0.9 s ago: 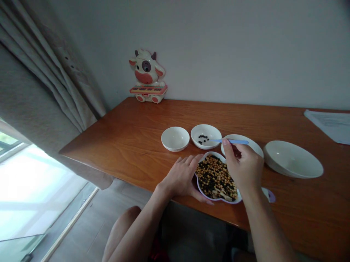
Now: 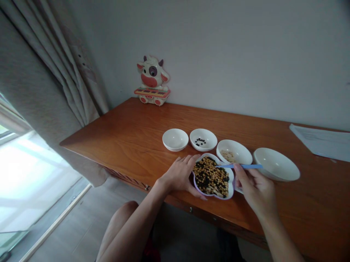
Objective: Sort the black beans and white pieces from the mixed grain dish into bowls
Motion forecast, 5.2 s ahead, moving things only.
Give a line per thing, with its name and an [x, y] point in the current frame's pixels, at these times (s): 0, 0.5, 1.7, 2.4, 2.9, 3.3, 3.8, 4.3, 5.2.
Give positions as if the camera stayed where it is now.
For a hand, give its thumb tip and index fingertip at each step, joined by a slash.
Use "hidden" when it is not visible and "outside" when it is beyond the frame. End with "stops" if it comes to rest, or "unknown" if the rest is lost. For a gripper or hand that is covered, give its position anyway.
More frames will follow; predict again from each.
blue plastic tweezers: [240, 167] [244, 167] [244, 166] [223, 174] [224, 175] [222, 178] [220, 177] [239, 164] [252, 162]
small white piece: hidden hidden hidden hidden hidden hidden [209, 186] [218, 166] hidden
left hand: [206, 201]/[203, 156] [203, 199]/[203, 155] [197, 163]/[200, 153] stops
right hand: [234, 168]/[235, 179] [240, 168]/[241, 182] [240, 165]/[239, 182] [219, 175]/[219, 180] [220, 177]/[219, 182] [218, 180]/[221, 188] [216, 179]/[223, 189] [234, 165]/[231, 174] [245, 160]/[241, 167]

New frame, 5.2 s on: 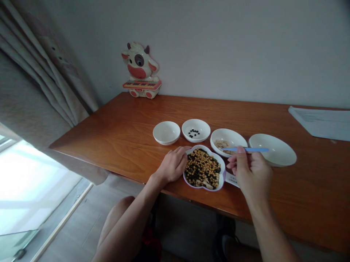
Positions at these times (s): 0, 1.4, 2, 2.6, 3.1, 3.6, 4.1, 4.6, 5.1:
blue plastic tweezers: [246, 150] [228, 159] [220, 170] [217, 169] [220, 166] [236, 159] [254, 152] [252, 152] [221, 165]
small white piece: hidden hidden hidden [208, 186] [208, 181] [217, 165] [226, 150] hidden hidden
right hand: [237, 149]/[234, 156] [222, 162]/[219, 161] [215, 172]/[215, 175] [211, 171]/[211, 174] [216, 168]/[215, 169] unknown

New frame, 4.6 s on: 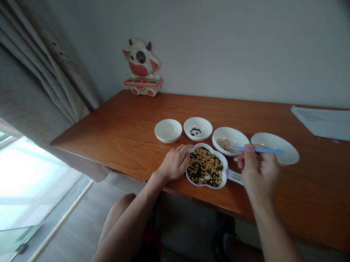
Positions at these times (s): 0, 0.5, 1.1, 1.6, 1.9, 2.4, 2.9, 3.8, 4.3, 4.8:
blue plastic tweezers: [255, 150] [224, 164] [220, 167] [259, 155] [275, 154] [270, 150] [225, 160] [217, 170] stops
small white piece: hidden hidden [208, 176] [228, 153] hidden hidden hidden hidden hidden hidden
right hand: [247, 146]/[244, 148] [218, 166]/[217, 166] [217, 170]/[215, 169] [250, 154]/[247, 152] [268, 150]/[265, 149] [261, 148]/[258, 147] [220, 162]/[216, 160] [212, 171]/[210, 173] [209, 174]/[206, 174] [211, 170]/[208, 173]

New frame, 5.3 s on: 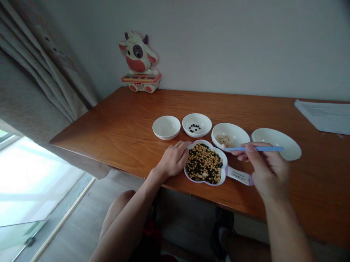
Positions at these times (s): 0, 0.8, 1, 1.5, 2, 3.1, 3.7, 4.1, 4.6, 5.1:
blue plastic tweezers: [253, 148] [254, 148] [236, 157] [222, 167] [220, 167] [266, 148] [260, 150] [223, 165] [216, 170] [215, 170]
small white piece: hidden hidden hidden [205, 175] [204, 174] [235, 141] hidden hidden hidden hidden
right hand: [247, 146]/[241, 147] [247, 145]/[243, 147] [230, 158]/[227, 157] [217, 171]/[214, 170] [215, 169]/[213, 170] [258, 143]/[253, 143] [252, 146]/[249, 145] [217, 168]/[215, 167] [211, 172]/[208, 173] [211, 173]/[208, 174]

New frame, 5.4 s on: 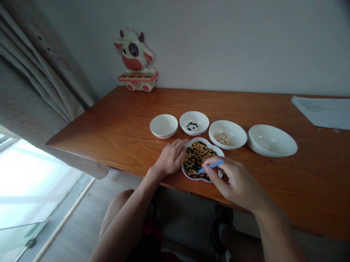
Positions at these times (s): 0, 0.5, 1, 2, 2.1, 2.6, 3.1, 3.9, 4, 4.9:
blue plastic tweezers: [211, 167] [217, 162] [261, 147] [265, 143] [265, 143] [261, 144] [249, 145] [244, 146] [243, 147] [232, 145]
small white piece: [196, 172] [197, 168] [228, 141] [233, 136] [233, 136] [232, 136] [224, 137] hidden hidden hidden
right hand: [207, 169]/[203, 169] [212, 165]/[209, 164] [256, 142]/[251, 140] [259, 138]/[253, 139] [259, 138]/[252, 140] [255, 139]/[251, 138] [242, 144]/[240, 140] [236, 147]/[234, 142] [236, 147]/[232, 143] [226, 146]/[223, 139]

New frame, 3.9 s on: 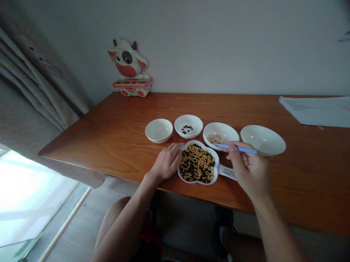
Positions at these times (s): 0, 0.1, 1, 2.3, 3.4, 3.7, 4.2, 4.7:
blue plastic tweezers: [236, 148] [235, 149] [224, 147] [200, 160] [199, 159] [210, 147] [208, 131] [211, 138]
black bean: hidden hidden hidden hidden hidden [190, 151] [192, 132] hidden
right hand: [228, 148]/[227, 144] [228, 149]/[225, 144] [218, 149]/[215, 141] [198, 164]/[193, 160] [197, 162]/[193, 161] [206, 151]/[202, 148] [204, 133]/[203, 130] [205, 141]/[204, 139]

